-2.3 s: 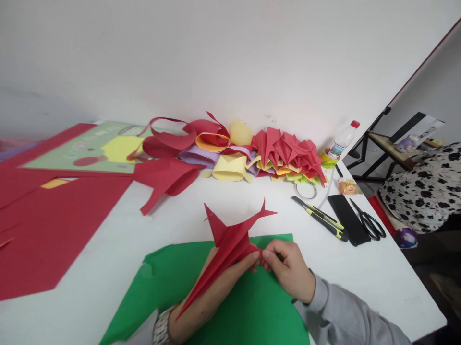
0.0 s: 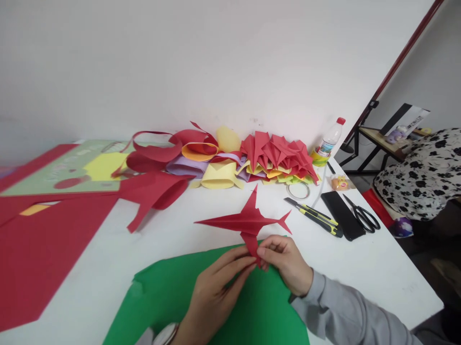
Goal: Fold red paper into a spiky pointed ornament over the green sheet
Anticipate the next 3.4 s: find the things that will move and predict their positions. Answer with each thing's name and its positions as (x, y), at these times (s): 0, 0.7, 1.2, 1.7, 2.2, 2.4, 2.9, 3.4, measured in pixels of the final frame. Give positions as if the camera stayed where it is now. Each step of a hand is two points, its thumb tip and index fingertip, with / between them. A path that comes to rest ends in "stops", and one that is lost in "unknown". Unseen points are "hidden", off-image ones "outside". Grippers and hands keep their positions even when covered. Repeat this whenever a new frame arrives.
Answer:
red folded paper airplane ornament: (249, 223) (253, 226) (250, 229) (249, 231) (256, 231) (252, 231) (240, 248) (251, 261)
left hand: (250, 265)/(260, 263) (250, 261)/(252, 267) (252, 259)/(246, 262) (253, 260)/(246, 260) (244, 252)/(241, 256) (241, 245)/(231, 233) (231, 237)/(232, 244) (239, 250)/(245, 258)
right hand: (255, 249)/(257, 256) (254, 255)/(255, 260) (251, 262)/(255, 263) (249, 263)/(253, 267) (258, 256)/(261, 263) (273, 245)/(276, 257) (307, 233)/(314, 262) (256, 267)/(258, 256)

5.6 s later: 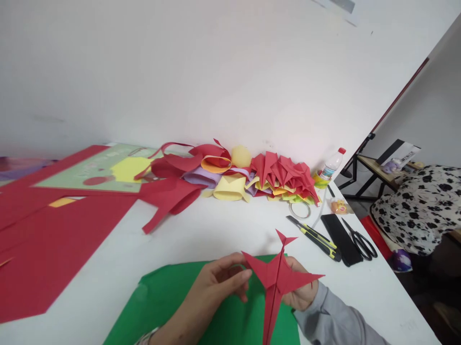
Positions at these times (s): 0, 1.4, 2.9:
red folded paper airplane ornament: (276, 278) (283, 252) (279, 263)
left hand: (255, 269)/(258, 267) (239, 258)/(232, 259) (249, 267)/(245, 252)
right hand: (281, 280)/(267, 277) (273, 259)/(279, 255) (272, 272)/(277, 264)

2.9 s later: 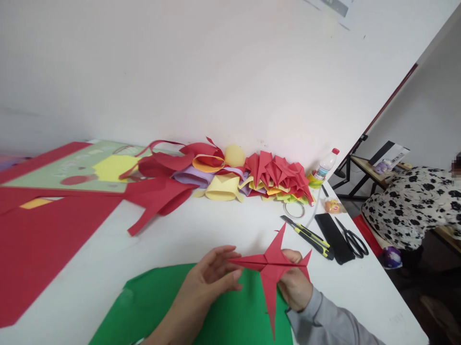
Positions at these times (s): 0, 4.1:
red folded paper airplane ornament: (272, 264) (293, 243)
left hand: (241, 268)/(237, 253) (229, 253)/(221, 258)
right hand: (265, 273)/(270, 264) (289, 241)/(287, 240)

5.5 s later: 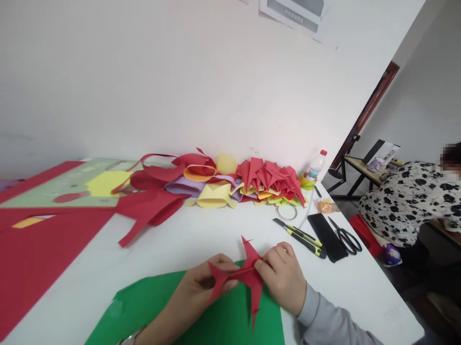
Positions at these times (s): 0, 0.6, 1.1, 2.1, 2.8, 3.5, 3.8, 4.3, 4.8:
red folded paper airplane ornament: (251, 271) (244, 262) (244, 263) (248, 263) (248, 262) (247, 262) (246, 261) (243, 259) (242, 258)
left hand: (238, 281)/(240, 274) (229, 272)/(231, 280) (230, 274)/(231, 274) (233, 282)/(233, 276) (233, 283)/(232, 277) (230, 280)/(231, 278) (228, 280)/(231, 277) (226, 269)/(220, 284) (225, 269)/(219, 284)
right hand: (260, 265)/(256, 267) (282, 239)/(278, 234) (280, 235)/(275, 239) (281, 233)/(277, 236) (285, 230)/(278, 235) (281, 234)/(281, 239) (283, 232)/(281, 238) (278, 238)/(280, 240) (285, 233)/(283, 235)

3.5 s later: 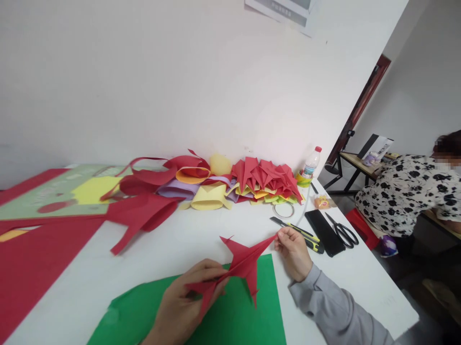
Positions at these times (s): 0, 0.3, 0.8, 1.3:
left hand: (228, 281)/(228, 278) (226, 281)/(229, 277) (223, 270)/(218, 285) (222, 270)/(216, 285)

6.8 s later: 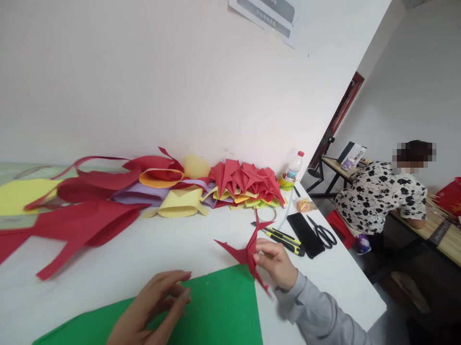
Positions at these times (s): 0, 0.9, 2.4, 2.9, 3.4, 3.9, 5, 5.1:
red folded paper airplane ornament: (249, 256) (226, 291) (218, 289) (214, 293) stops
left hand: (192, 291)/(192, 277) (206, 316)/(219, 310) (158, 284)/(172, 276) (190, 295)/(203, 298) (192, 292)/(202, 297) (193, 293)/(201, 295) (157, 261)/(159, 264) (156, 262)/(158, 265)
right hand: (252, 258)/(249, 259) (240, 278)/(226, 284) (223, 329)/(220, 309) (233, 303)/(227, 274) (243, 284)/(239, 257) (257, 251)/(252, 250) (263, 244)/(257, 245) (263, 244)/(257, 245)

